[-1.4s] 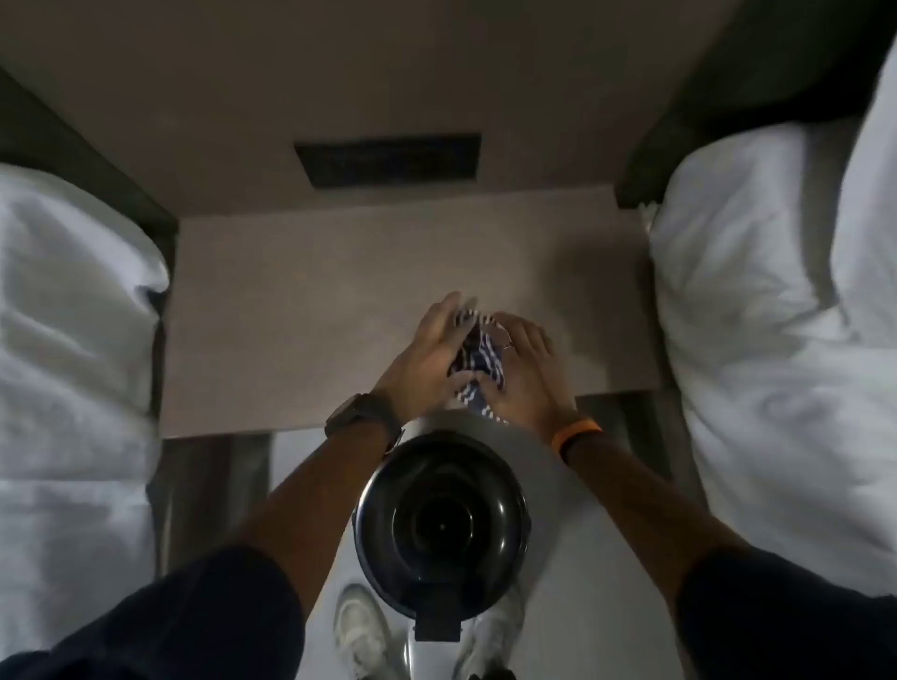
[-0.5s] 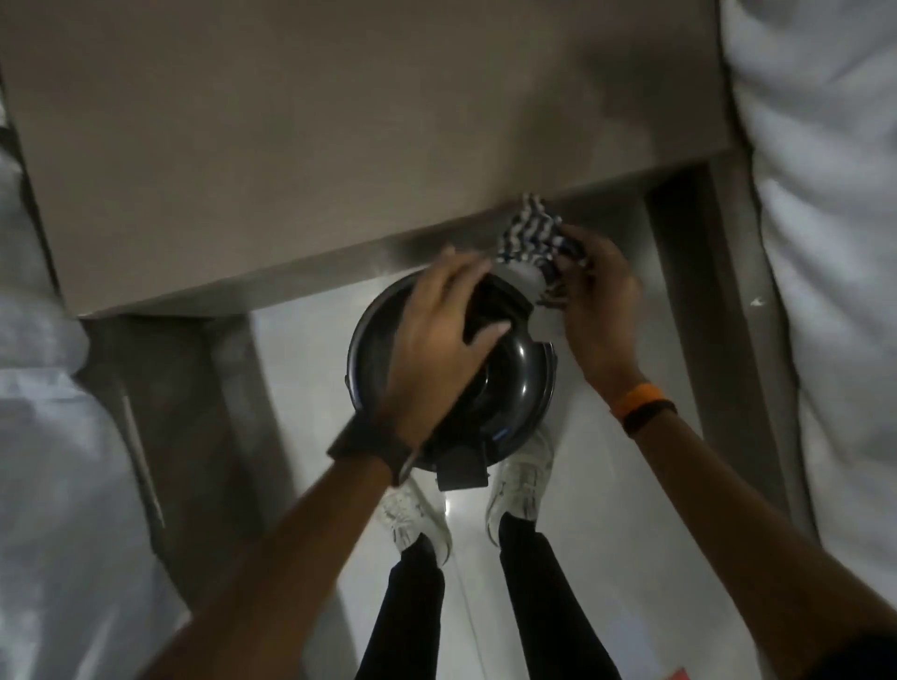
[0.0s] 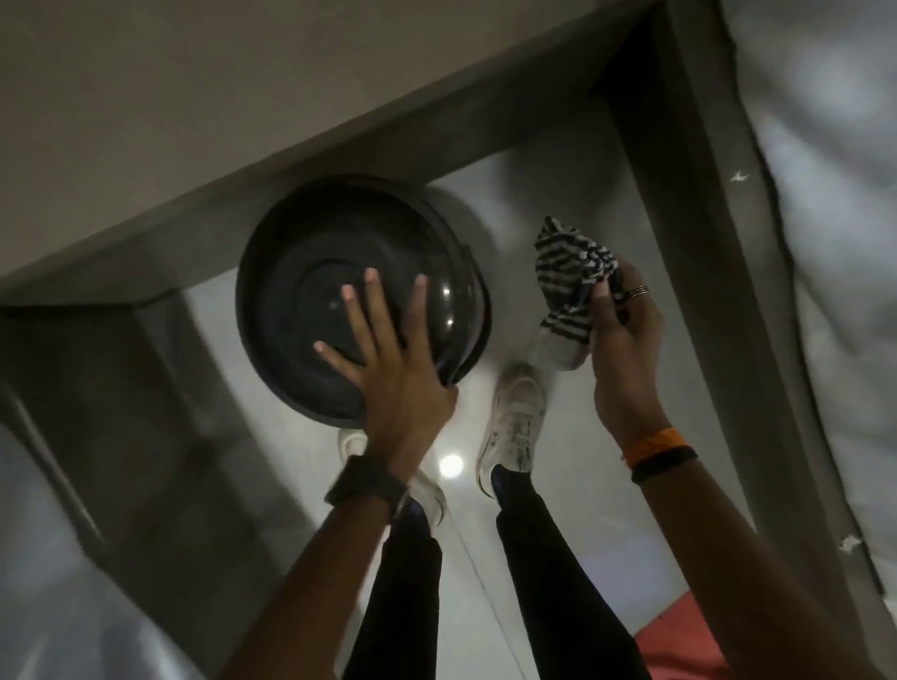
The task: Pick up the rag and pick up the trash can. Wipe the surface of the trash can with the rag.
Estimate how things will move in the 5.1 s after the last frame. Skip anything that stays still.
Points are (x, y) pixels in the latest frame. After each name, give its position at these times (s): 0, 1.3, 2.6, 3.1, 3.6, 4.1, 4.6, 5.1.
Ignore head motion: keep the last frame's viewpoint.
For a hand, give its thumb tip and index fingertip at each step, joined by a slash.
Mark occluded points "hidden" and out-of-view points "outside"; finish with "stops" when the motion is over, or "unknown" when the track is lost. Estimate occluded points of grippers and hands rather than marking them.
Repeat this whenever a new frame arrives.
blue and white checkered rag: (572, 287) (381, 332) (363, 309) (432, 331) (425, 357) (431, 340) (471, 311) (448, 313)
dark pedal trash can with black lid: (362, 301) (312, 329) (347, 363) (356, 347) (358, 332) (386, 319) (406, 273) (420, 288)
left hand: (452, 389)/(411, 284) (330, 344)/(232, 272) (371, 419)/(281, 321) (374, 393)/(281, 301) (334, 320)/(244, 253) (390, 429)/(306, 354) (366, 276)/(291, 256) (359, 327)/(323, 303)
right hand: (599, 287)/(592, 261) (352, 344)/(356, 315) (335, 321)/(315, 296) (429, 341)/(433, 302) (391, 378)/(426, 339) (416, 374)/(416, 334) (455, 324)/(482, 297) (453, 277)/(465, 232)

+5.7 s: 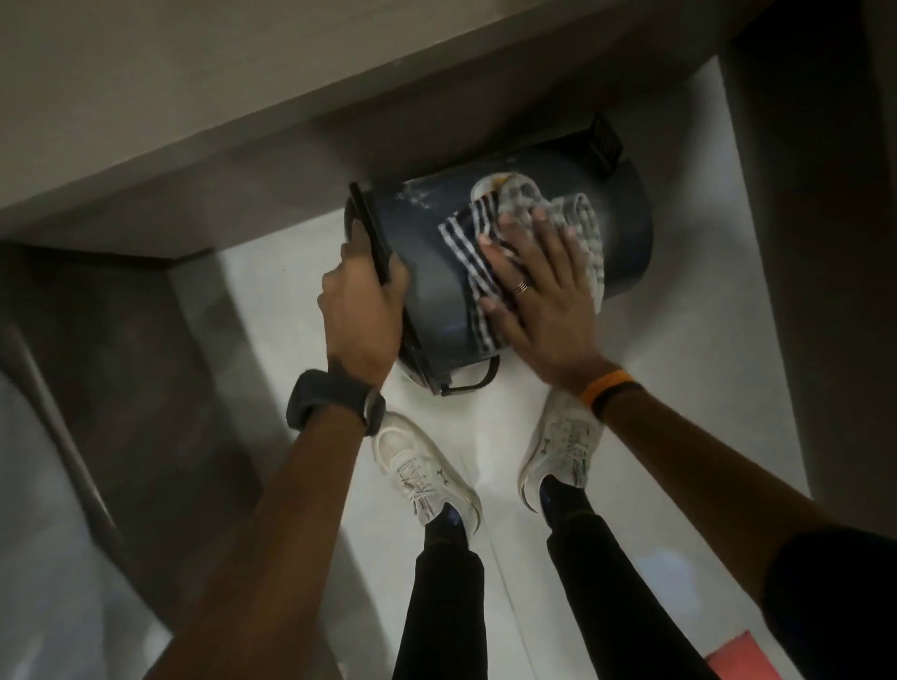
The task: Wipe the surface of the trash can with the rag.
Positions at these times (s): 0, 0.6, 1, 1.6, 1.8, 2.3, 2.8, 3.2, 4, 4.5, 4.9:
blue and white checkered rag: (524, 252) (602, 232) (509, 300) (619, 290) (607, 298) (530, 277) (513, 272) (553, 289) (584, 317) (541, 301) (490, 284)
dark pedal trash can with black lid: (496, 261) (539, 284) (544, 317) (545, 332) (543, 341) (479, 307) (469, 329) (479, 337) (512, 350) (496, 356) (485, 364)
left hand: (396, 255)/(369, 217) (462, 373)/(442, 323) (460, 392)/(426, 355) (450, 341)/(421, 281) (454, 357)/(426, 292) (429, 328)/(389, 233) (457, 429)/(440, 341) (486, 446)/(452, 383) (547, 446)/(446, 333) (501, 435)/(438, 293) (516, 445)/(470, 322)
right hand: (495, 282)/(502, 225) (585, 227)/(593, 199) (472, 335)/(466, 285) (571, 296)/(573, 261) (593, 296)/(608, 262) (508, 276)/(493, 234) (486, 283)/(471, 240) (544, 292)/(524, 256) (595, 310)/(584, 291) (540, 296)/(526, 267) (488, 280)/(464, 261)

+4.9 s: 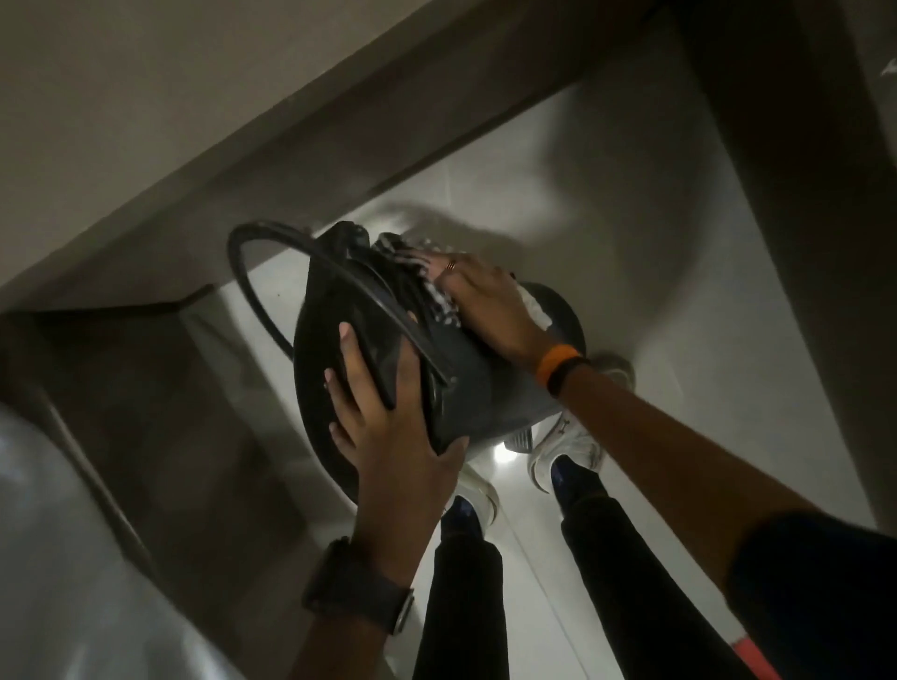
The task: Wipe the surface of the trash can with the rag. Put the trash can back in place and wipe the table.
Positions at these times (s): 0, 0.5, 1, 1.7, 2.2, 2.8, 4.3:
blue and white checkered rag: (443, 283) (488, 290) (468, 322) (392, 279) (464, 318) (501, 257) outside
dark pedal trash can with black lid: (432, 362) (423, 372) (413, 368) (407, 383) (405, 380) (424, 388) (512, 333)
left hand: (478, 435)/(404, 325) (499, 441)/(449, 331) (491, 442)/(426, 330) (501, 440)/(435, 339) (490, 421)/(367, 331) (492, 463)/(476, 398) outside
right hand: (437, 280)/(417, 265) (504, 268)/(483, 278) (459, 296)/(452, 264) (371, 237)/(383, 217) (476, 300)/(467, 272) (518, 268)/(508, 267) outside

